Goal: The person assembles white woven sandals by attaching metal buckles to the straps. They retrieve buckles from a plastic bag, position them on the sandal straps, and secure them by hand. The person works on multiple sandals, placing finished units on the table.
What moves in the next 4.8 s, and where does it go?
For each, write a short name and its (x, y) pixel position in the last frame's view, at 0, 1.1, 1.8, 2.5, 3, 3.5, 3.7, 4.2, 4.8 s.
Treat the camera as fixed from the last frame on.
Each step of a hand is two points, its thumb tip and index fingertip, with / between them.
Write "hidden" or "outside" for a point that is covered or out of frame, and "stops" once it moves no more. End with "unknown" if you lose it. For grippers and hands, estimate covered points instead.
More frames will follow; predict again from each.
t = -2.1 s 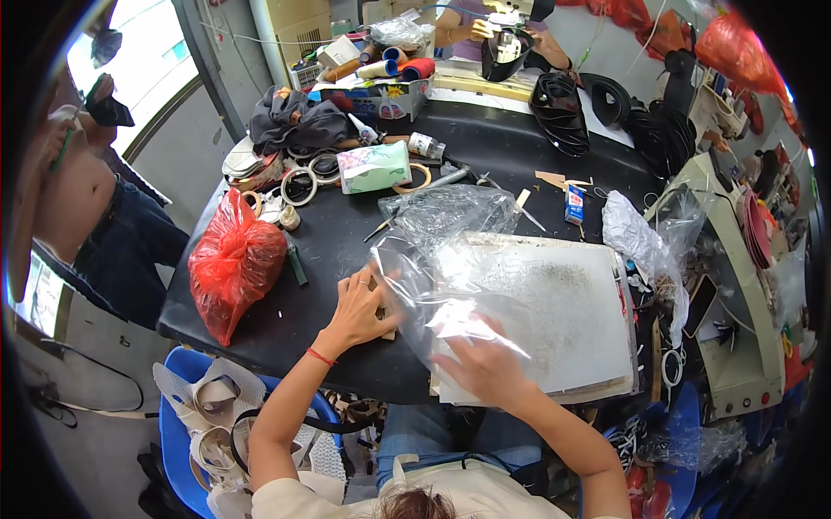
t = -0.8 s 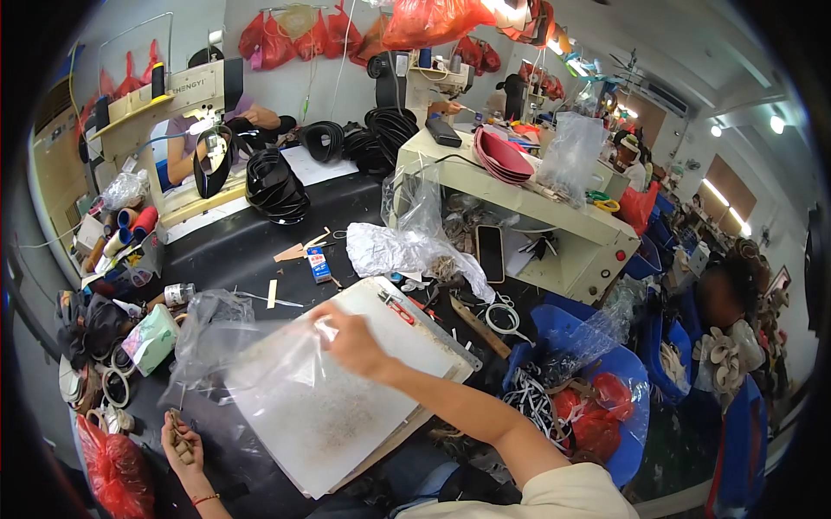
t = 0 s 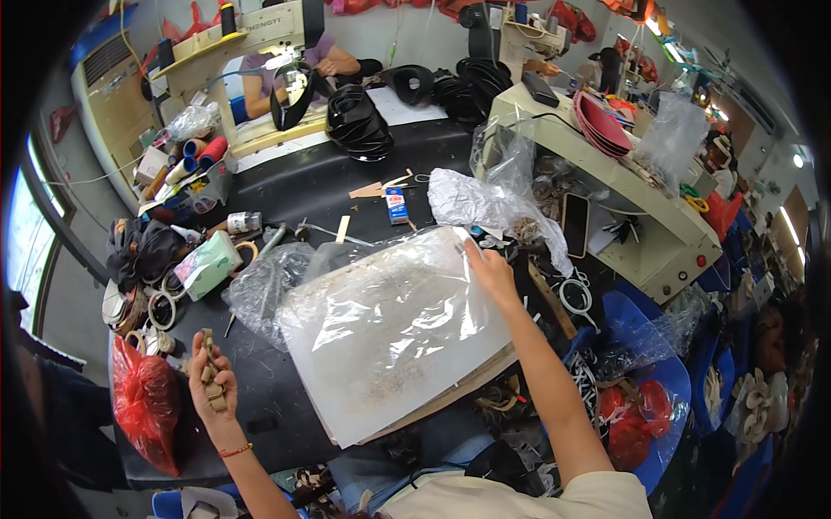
clear plastic bag: (383, 305) (355, 326) (349, 324) (394, 252) (488, 276) (499, 260) (330, 214) (276, 254) (491, 305)
bunch of small tan pieces: (212, 376) (389, 330) (388, 331) (364, 278) (449, 365) (428, 301) (302, 259) hidden hidden
crumpled clear plastic bag: (266, 288) (266, 288) (266, 288) (266, 288) (266, 288) (282, 271) (283, 267) (257, 239) (495, 283)
left hand: (200, 353)/(198, 334) (407, 314)/(409, 305) (407, 321)/(411, 318) (397, 309)/(355, 227) (437, 265)/(461, 224) (268, 276)/(249, 254) (259, 249)/(262, 258) (204, 201)/(235, 211) (366, 139)/(388, 132)
right hand: (470, 249)/(483, 258) (446, 294)/(436, 316) (425, 300)/(413, 304) (487, 227)/(461, 233) (471, 335)/(501, 247) (462, 244)/(444, 257) (402, 221)/(377, 236) (257, 273)/(258, 261) (517, 366)/(512, 306)

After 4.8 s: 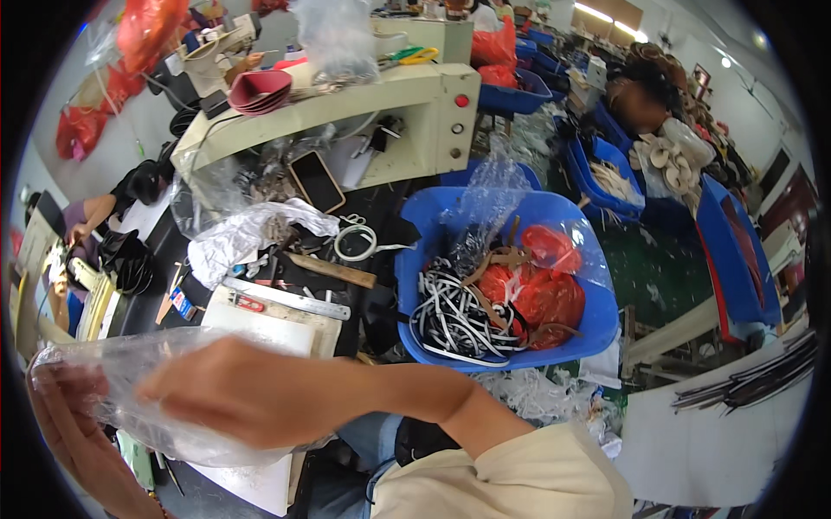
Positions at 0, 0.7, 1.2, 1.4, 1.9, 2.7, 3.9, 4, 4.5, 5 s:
clear plastic bag: (162, 389) (537, 212) hidden hidden hidden hidden hidden hidden hidden hidden
crumpled clear plastic bag: (136, 383) (536, 206) hidden hidden hidden hidden hidden hidden hidden hidden
white woven sandal upper: hidden hidden hidden hidden outside outside outside outside (249, 449) (199, 476)
left hand: (47, 379)/(55, 351) (305, 394)/(300, 354) (275, 493)/(259, 481) outside outside outside outside outside/(277, 518) (248, 489)/(247, 488) (235, 506)/(233, 502)
right hand: (184, 431)/(152, 391) (542, 208)/(546, 212) (347, 321)/(338, 287) (257, 420)/(229, 399) (239, 429)/(212, 412) (225, 419)/(205, 402) outside outside (235, 485)/(224, 472) (186, 467)/(176, 458)

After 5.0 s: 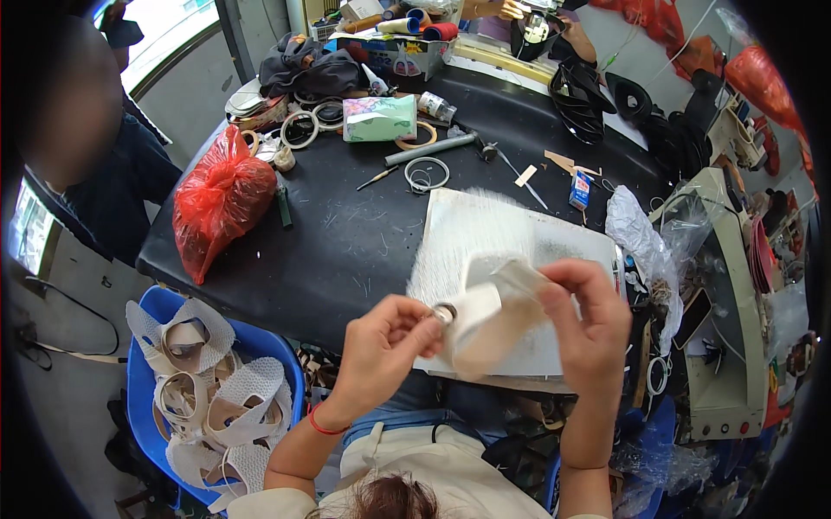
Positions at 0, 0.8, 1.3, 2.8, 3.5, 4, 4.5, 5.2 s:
white woven sandal upper: (478, 279) (492, 293) (498, 295) (478, 288) (493, 268) (496, 293) (522, 292) (485, 291)
left hand: (432, 324)/(430, 316) (447, 336)/(464, 329) (480, 348)/(492, 323) (481, 348)/(488, 320) (462, 343)/(468, 323) (480, 340)/(491, 311) (484, 323)/(488, 302) (476, 342)/(483, 328)
right hand: (535, 292)/(540, 273) (474, 344)/(470, 332) (502, 352)/(508, 323) (487, 358)/(488, 339) (472, 335)/(480, 336) (493, 336)/(498, 319) (508, 323)/(511, 322) (516, 285)/(512, 286)

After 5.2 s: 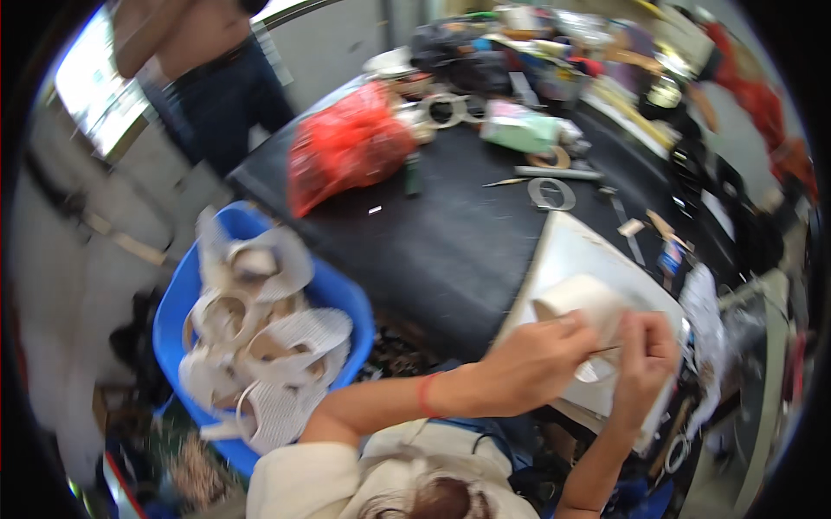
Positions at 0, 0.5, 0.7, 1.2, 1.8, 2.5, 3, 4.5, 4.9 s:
white woven sandal upper: (584, 318) (489, 196) stops
white woven sandal upper: (301, 345) (301, 345) (306, 349) (305, 273) (568, 369) (584, 372) (571, 372) (578, 338) (574, 346)
left hand: (582, 357)/(595, 344) (376, 284)/(358, 242) (291, 365)/(288, 347) (310, 336)/(312, 322) (506, 375)/(512, 345) (555, 367)/(563, 349) (551, 335)/(563, 337) (597, 361)/(603, 345) (584, 363)/(592, 350)
right hand: (628, 317)/(624, 318) (556, 331)/(554, 322) (489, 348)/(487, 337) (473, 392)/(468, 381) (609, 337)/(622, 320) (606, 401)/(618, 370) (594, 369)/(593, 360) (625, 357)/(619, 354) (629, 351)/(607, 354)

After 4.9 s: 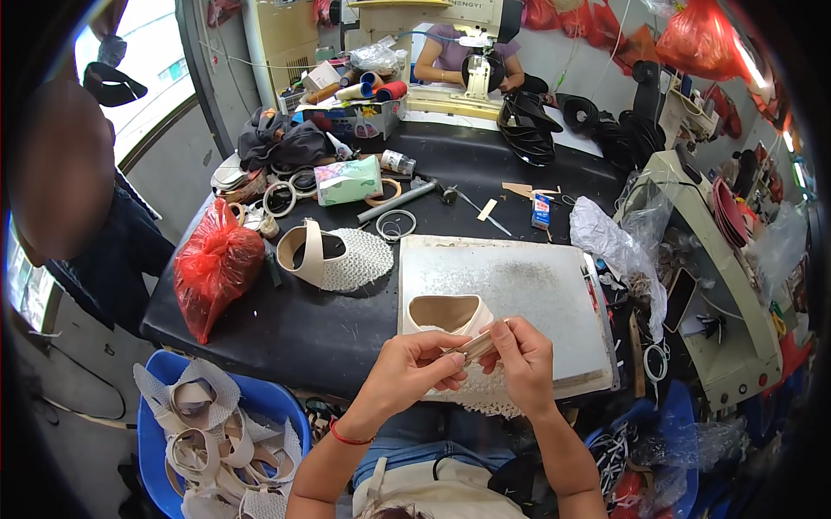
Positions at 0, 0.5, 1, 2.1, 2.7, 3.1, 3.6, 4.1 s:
white woven sandal upper: (461, 344) (443, 335) (438, 347) (430, 343) (410, 341) (363, 219) (318, 246) (326, 249)
left hand: (460, 357)/(468, 341) (433, 366)/(435, 334) (408, 358)/(409, 335) (483, 342)/(482, 329) (479, 352)/(478, 342) (354, 311)/(319, 274) (233, 415)/(222, 402) (206, 414)/(198, 389)
right hand: (498, 324)/(483, 337) (449, 366)/(443, 343) (429, 342)/(453, 345) (505, 332)/(508, 336) (492, 327)/(504, 312) (382, 282)/(368, 253) (329, 256)/(297, 240) (380, 331)/(369, 316)

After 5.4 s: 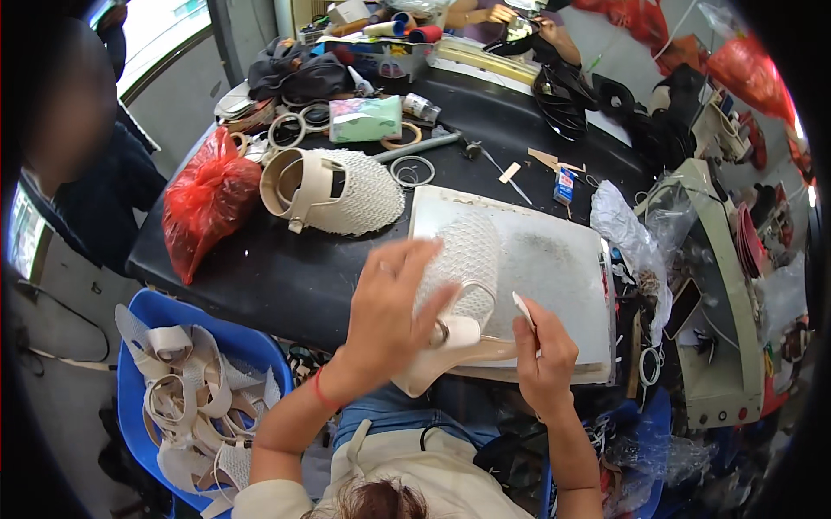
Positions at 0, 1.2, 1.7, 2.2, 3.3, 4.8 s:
white woven sandal upper: (457, 298) (440, 281) (456, 266) (457, 263) (464, 276) (481, 316)
left hand: (457, 291)/(438, 244) (403, 327)/(421, 314) (401, 316)/(410, 294) (397, 315)/(407, 300) (476, 327)/(482, 316) (422, 322)/(418, 286)
right hand: (519, 319)/(522, 298) (464, 332)/(452, 326) (446, 328)/(448, 327) (418, 334)/(417, 326) (501, 313)/(509, 305) (429, 340)/(438, 313)

